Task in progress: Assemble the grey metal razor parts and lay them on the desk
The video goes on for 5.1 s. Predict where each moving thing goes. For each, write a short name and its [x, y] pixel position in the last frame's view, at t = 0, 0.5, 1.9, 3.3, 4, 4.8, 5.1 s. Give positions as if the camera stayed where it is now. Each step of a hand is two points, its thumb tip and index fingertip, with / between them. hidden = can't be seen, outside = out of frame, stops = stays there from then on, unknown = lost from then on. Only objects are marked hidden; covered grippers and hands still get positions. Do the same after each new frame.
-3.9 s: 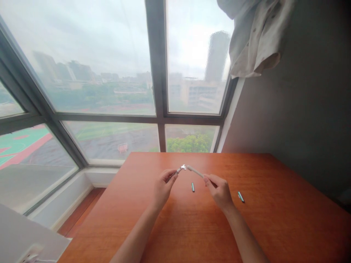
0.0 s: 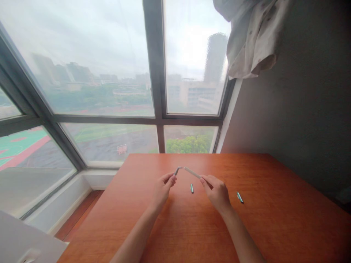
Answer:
grey metal razor handle: [174, 176] [177, 181] [178, 184] [177, 184] [177, 183] [176, 179] [176, 178]
left hand: [176, 177]/[178, 177] [179, 177]/[182, 177] [182, 181]/[184, 181] [181, 181]/[183, 181] [181, 180]/[183, 180] [180, 179]/[181, 176] [179, 179]/[179, 175]

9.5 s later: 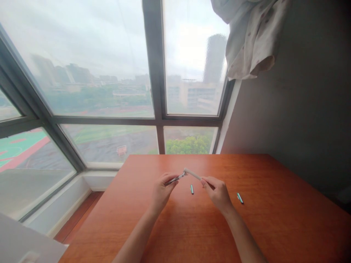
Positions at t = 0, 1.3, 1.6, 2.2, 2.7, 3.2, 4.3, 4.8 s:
right hand: [203, 181]/[199, 183] [202, 180]/[202, 193] [201, 180]/[201, 192] [201, 182]/[198, 183] [200, 184]/[197, 185] [202, 180]/[199, 186] [202, 180]/[199, 180] [203, 179]/[199, 180]

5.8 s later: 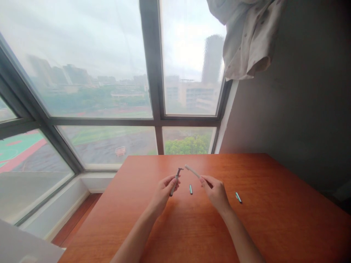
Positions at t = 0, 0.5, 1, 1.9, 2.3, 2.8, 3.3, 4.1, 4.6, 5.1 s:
grey metal razor handle: [175, 182] [175, 181] [175, 181] [175, 181] [177, 180] [176, 180] [176, 180] [181, 180] [186, 182] [186, 183]
white toothbrush: [200, 178] [219, 182] [226, 192] [227, 191] [228, 194] stops
razor blade cartridge: [191, 189] [191, 189] [191, 189] [191, 189] [191, 189] [191, 188] [194, 190] [197, 175] stops
left hand: [178, 179]/[181, 177] [178, 179]/[180, 177] [178, 179]/[181, 178] [178, 179]/[180, 178] [180, 182]/[180, 178] [179, 181]/[179, 177] [177, 179]/[179, 179] [183, 181]/[184, 180] [188, 185]/[189, 183] [188, 186]/[190, 184]
right hand: [202, 179]/[198, 181] [219, 181]/[218, 186] [224, 186]/[225, 191] [224, 183]/[224, 183] [197, 196]/[192, 188] [194, 193]/[193, 192] [196, 196]/[196, 195] [199, 178]/[195, 173] [201, 180]/[196, 172] [200, 181]/[196, 172]

